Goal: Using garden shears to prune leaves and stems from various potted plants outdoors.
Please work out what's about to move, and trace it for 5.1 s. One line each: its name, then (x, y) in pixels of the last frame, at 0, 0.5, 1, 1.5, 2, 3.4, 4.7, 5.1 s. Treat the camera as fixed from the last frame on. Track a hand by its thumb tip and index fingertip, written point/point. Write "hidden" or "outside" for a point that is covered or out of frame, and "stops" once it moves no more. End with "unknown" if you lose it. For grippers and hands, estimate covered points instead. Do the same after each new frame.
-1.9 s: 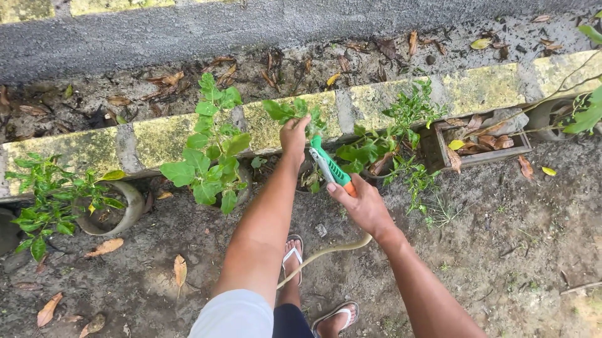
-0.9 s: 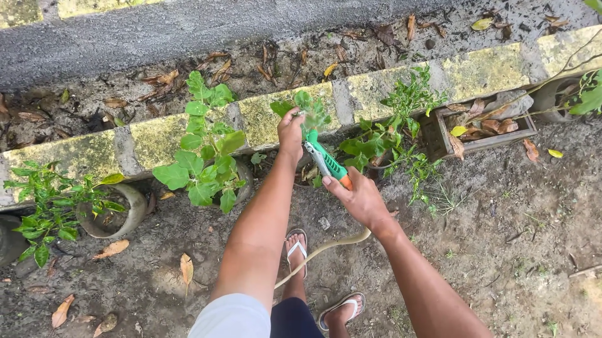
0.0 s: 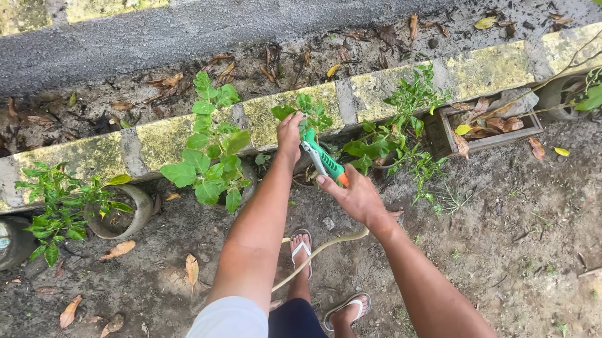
green and orange hose spray nozzle: (324, 160) (323, 159) (322, 160) (321, 158) (321, 157) (323, 165) (330, 175) (339, 175)
left hand: (299, 114)/(302, 112) (305, 118)/(300, 109) (305, 114)/(299, 109) (306, 111)/(305, 109) (305, 109)/(303, 107) (266, 110)/(255, 99) (309, 137)/(306, 133) (319, 117)/(325, 124)
right hand: (320, 181)/(346, 170) (318, 179)/(343, 175) (316, 181)/(342, 181) (315, 180)/(340, 181) (315, 179)/(341, 178) (317, 188)/(344, 172) (325, 199)/(350, 200) (336, 200)/(357, 200)

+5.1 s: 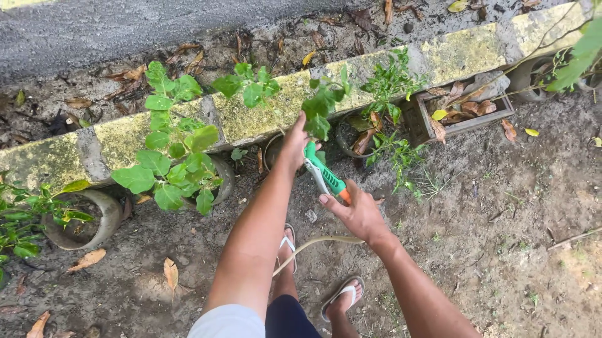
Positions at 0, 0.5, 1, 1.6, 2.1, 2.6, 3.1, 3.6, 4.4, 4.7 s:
green and orange hose spray nozzle: (325, 173) (340, 178) (340, 191) (327, 196) (325, 196) (325, 195) (323, 195) (319, 195) (288, 207) (272, 210)
left hand: (302, 113)/(310, 119) (300, 115)/(302, 127) (266, 168)/(265, 169) (278, 151)/(267, 144) (274, 151)/(270, 151) (284, 159)/(265, 153) (281, 144)/(264, 138) (268, 146)/(264, 140) (139, 141)/(107, 137) (146, 125)/(118, 113)
right hand: (321, 199)/(344, 197) (342, 205)/(357, 198) (348, 216)/(353, 207) (335, 219)/(350, 211) (333, 219)/(348, 207) (332, 220)/(349, 209) (331, 220)/(345, 207) (328, 219)/(341, 207) (303, 243)/(312, 215) (288, 250)/(299, 222)

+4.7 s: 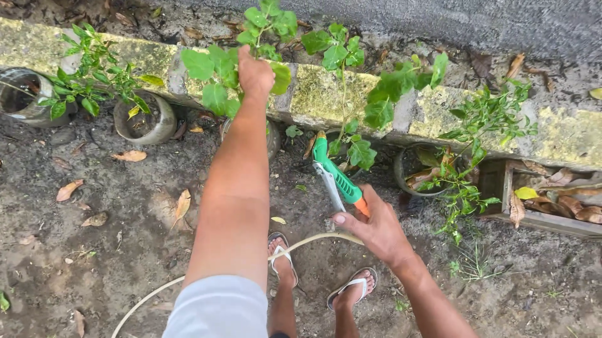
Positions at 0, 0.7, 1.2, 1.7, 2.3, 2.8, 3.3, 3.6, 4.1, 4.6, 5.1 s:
green and orange hose spray nozzle: (337, 176) (332, 172) (335, 171) (333, 168) (304, 183) (286, 182) (279, 177) (285, 169) stops
broad yellow-green leaf: (279, 78) (287, 88) (280, 63) (201, 91) (105, 125) (166, 191) stops
left hand: (262, 66)/(247, 46) (274, 66)/(270, 61) (260, 70)/(263, 68) (252, 62)/(259, 64) (157, 118)/(159, 121) (262, 107)/(268, 114) (267, 114)/(272, 110) (277, 119)/(280, 112) (275, 116)/(277, 111) (262, 103)/(273, 108) (272, 103)/(273, 109)
right hand: (334, 219)/(354, 203) (328, 213)/(350, 201) (330, 211)/(353, 200) (328, 209)/(351, 195) (302, 224)/(327, 201) (283, 218)/(314, 204) (275, 211)/(308, 199) (276, 200)/(314, 194) (277, 203)/(313, 189) (276, 202)/(314, 184) (276, 202)/(315, 181)

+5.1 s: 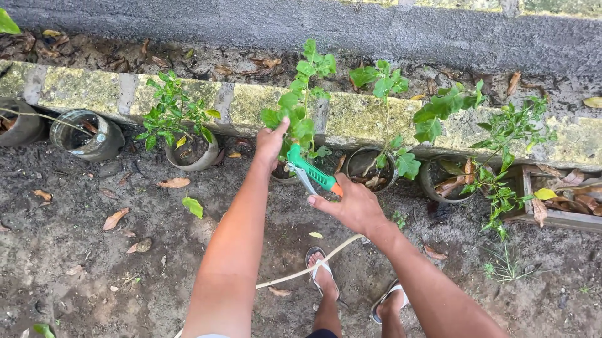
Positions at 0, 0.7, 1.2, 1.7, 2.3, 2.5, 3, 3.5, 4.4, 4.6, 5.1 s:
green and orange hose spray nozzle: (312, 172) (329, 155) (353, 140) (348, 135) (344, 131) (344, 132) (340, 132) (344, 131) (340, 140) (341, 140) (342, 135)
left hand: (289, 121)/(288, 127) (286, 123)/(283, 130) (293, 101)/(283, 89) (297, 100)/(278, 78) (295, 103)/(298, 100) (293, 104)/(295, 101) (304, 99)/(294, 96) (302, 96)/(299, 91) (304, 95)/(295, 100) (298, 108)/(288, 104) (298, 114)/(289, 97)
right hand: (309, 203)/(338, 184) (323, 192)/(353, 167) (351, 166)/(368, 164) (352, 159)/(359, 154) (349, 151)/(355, 151) (345, 151)/(355, 158) (342, 155)/(352, 156) (349, 154)/(352, 150) (346, 166)/(353, 161) (347, 168)/(353, 162) (346, 156)/(352, 157)

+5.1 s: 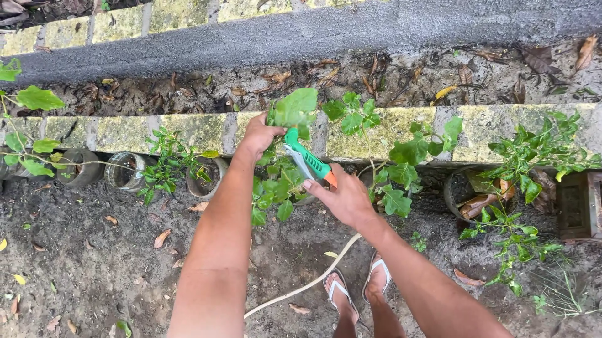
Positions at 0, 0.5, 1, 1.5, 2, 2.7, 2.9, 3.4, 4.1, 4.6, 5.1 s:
green and orange hose spray nozzle: (309, 159) (303, 172) (298, 178) (298, 178) (298, 179) (296, 182) (298, 181) (299, 181) (301, 176) stops
left hand: (285, 131)/(277, 114) (278, 120)/(274, 123) (269, 133)/(277, 137) (271, 143)/(277, 148) (276, 145)/(281, 149) (274, 143)/(284, 148) (275, 139)/(282, 142) (274, 139)/(278, 140) (286, 149)/(290, 134) (286, 144)/(288, 134) (286, 143)/(286, 136)
right hand: (306, 186)/(329, 177) (306, 200)/(326, 188) (299, 210)/(320, 190) (299, 211)/(320, 192) (299, 213)/(321, 193) (297, 215)/(319, 195) (297, 213)/(321, 197) (299, 213)/(321, 194) (301, 210)/(325, 194) (301, 207)/(325, 194) (298, 207)/(321, 190)

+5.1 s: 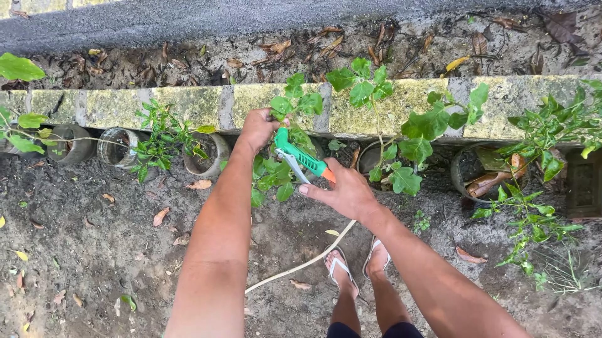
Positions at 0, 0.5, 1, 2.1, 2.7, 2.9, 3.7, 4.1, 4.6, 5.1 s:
left hand: (286, 124)/(286, 117) (277, 119)/(277, 114) (248, 114)/(252, 112) (287, 112)/(276, 87) (280, 104)/(279, 101) (279, 101)/(280, 98) (284, 106)/(286, 106) (286, 110)/(286, 107) (289, 111)/(269, 93) (269, 94)/(287, 96)

